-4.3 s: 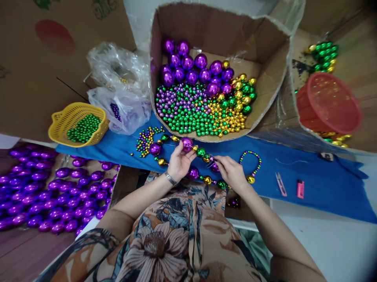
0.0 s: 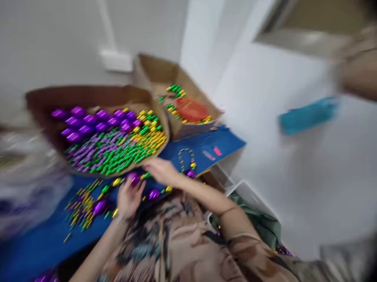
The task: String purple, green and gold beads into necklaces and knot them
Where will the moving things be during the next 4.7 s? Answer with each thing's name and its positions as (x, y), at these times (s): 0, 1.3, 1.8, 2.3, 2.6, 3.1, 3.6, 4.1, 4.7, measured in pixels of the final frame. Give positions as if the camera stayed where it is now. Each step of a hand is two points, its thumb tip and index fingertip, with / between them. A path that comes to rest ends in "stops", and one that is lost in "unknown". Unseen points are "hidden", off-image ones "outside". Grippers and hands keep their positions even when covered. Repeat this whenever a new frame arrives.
long beading needle: hidden (144, 171) (152, 179) (153, 179) stops
left hand: (137, 166)/(139, 165) (123, 182)/(124, 185) (122, 182)/(124, 185) (123, 182)/(124, 186) (130, 182)/(126, 185) (135, 182)/(127, 181) (129, 183)/(125, 180) (126, 184)/(123, 180) (125, 185)/(121, 180)
right hand: (144, 171)/(141, 170) (159, 172)/(155, 172) (166, 176)/(164, 177) (166, 175)/(164, 177) (159, 179)/(158, 180) (158, 179)/(156, 179) stops

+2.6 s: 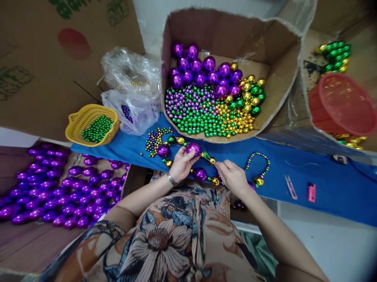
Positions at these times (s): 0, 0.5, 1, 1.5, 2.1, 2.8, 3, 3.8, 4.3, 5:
left hand: (195, 151)/(189, 148) (199, 155)/(192, 146) (194, 151)/(192, 144) (192, 150)/(190, 143) (191, 151)/(189, 143) (188, 153)/(187, 143) (188, 154)/(186, 145) (187, 151)/(185, 143) stops

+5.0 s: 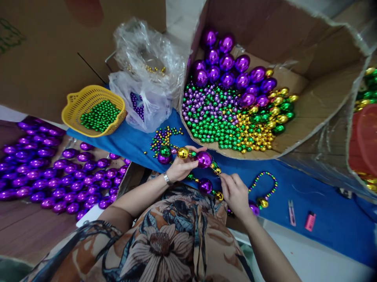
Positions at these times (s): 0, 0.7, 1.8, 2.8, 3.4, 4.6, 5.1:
left hand: (199, 163)/(197, 152) (200, 166)/(197, 153) (193, 149)/(197, 152) (193, 149)/(196, 150) (193, 150)/(196, 151) (194, 150)/(196, 149) (188, 143)/(196, 147)

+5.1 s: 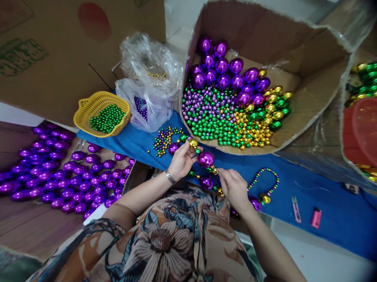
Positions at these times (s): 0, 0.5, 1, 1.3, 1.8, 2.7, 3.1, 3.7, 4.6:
purple, green and gold bead necklace: (210, 167) (208, 166) (209, 179) (210, 173) (209, 170) (211, 173) (211, 171) (209, 168) (220, 171)
long beading needle: hidden hidden hidden hidden (215, 144) (231, 163) hidden hidden hidden
left hand: (188, 140)/(195, 144) (185, 139)/(195, 141) (189, 142)/(189, 143) (190, 143)/(187, 145) (184, 139)/(184, 142) (178, 134)/(186, 139) (174, 134)/(182, 138) (203, 167)/(200, 158) (214, 165)/(212, 157)
right hand: (221, 175)/(216, 170) (216, 164)/(211, 159) (191, 145)/(192, 143) (190, 130)/(189, 129) (238, 123)/(229, 113) (239, 166)/(234, 165) (216, 170)/(215, 164) (211, 173)/(211, 165) (221, 182)/(224, 169)

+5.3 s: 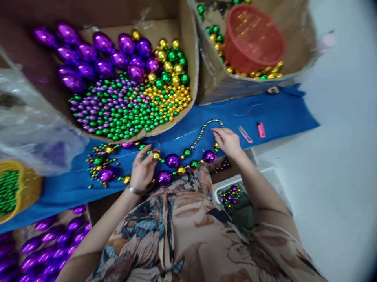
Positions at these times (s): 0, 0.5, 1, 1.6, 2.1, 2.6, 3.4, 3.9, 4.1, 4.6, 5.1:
purple, green and gold bead necklace: (172, 161) (177, 161) (165, 161) (163, 160) (163, 159) (163, 159) (162, 160) (163, 159) (164, 159) (167, 156) (171, 156)
pink thread snips: (245, 135) (251, 133) (179, 147) (164, 151) (161, 149) (160, 149) (158, 148) (159, 149) (159, 149) (164, 146) (226, 124)
right hand: (217, 134)/(213, 130) (248, 132)/(246, 133) (176, 151)/(174, 145) (163, 153)/(164, 152) (159, 152)/(163, 151) (158, 152)/(163, 150) (161, 150)/(164, 152) (159, 152)/(162, 151) (159, 152)/(162, 151) (163, 149)/(166, 146) (222, 127)/(224, 120)

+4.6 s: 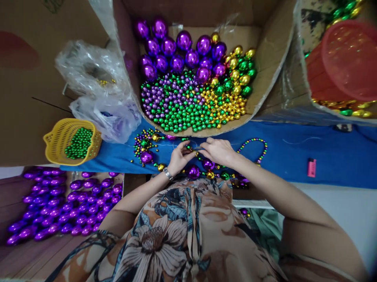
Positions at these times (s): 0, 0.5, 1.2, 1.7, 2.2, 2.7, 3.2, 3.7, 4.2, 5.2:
purple, green and gold bead necklace: (200, 157) (205, 160) (207, 165) (211, 162) (209, 160) (213, 167) (213, 164) (213, 162) (214, 162) (218, 159)
pink thread snips: (201, 148) (273, 147) (286, 161) stops
left hand: (197, 153)/(191, 142) (192, 152)/(191, 147) (216, 167)/(219, 165) (208, 154)/(209, 149) (206, 153)/(207, 151) (221, 171)/(221, 166) (222, 167)/(220, 163) (221, 164)/(218, 161) (216, 161)/(218, 159) (225, 156)/(222, 156)
right hand: (200, 151)/(202, 148) (266, 148)/(270, 141) (232, 163)/(227, 155) (219, 137)/(214, 133) (214, 145)/(209, 143) (226, 164)/(220, 159) (228, 163)/(224, 156) (227, 163)/(225, 155) (230, 161)/(227, 153) (235, 160)/(231, 153)

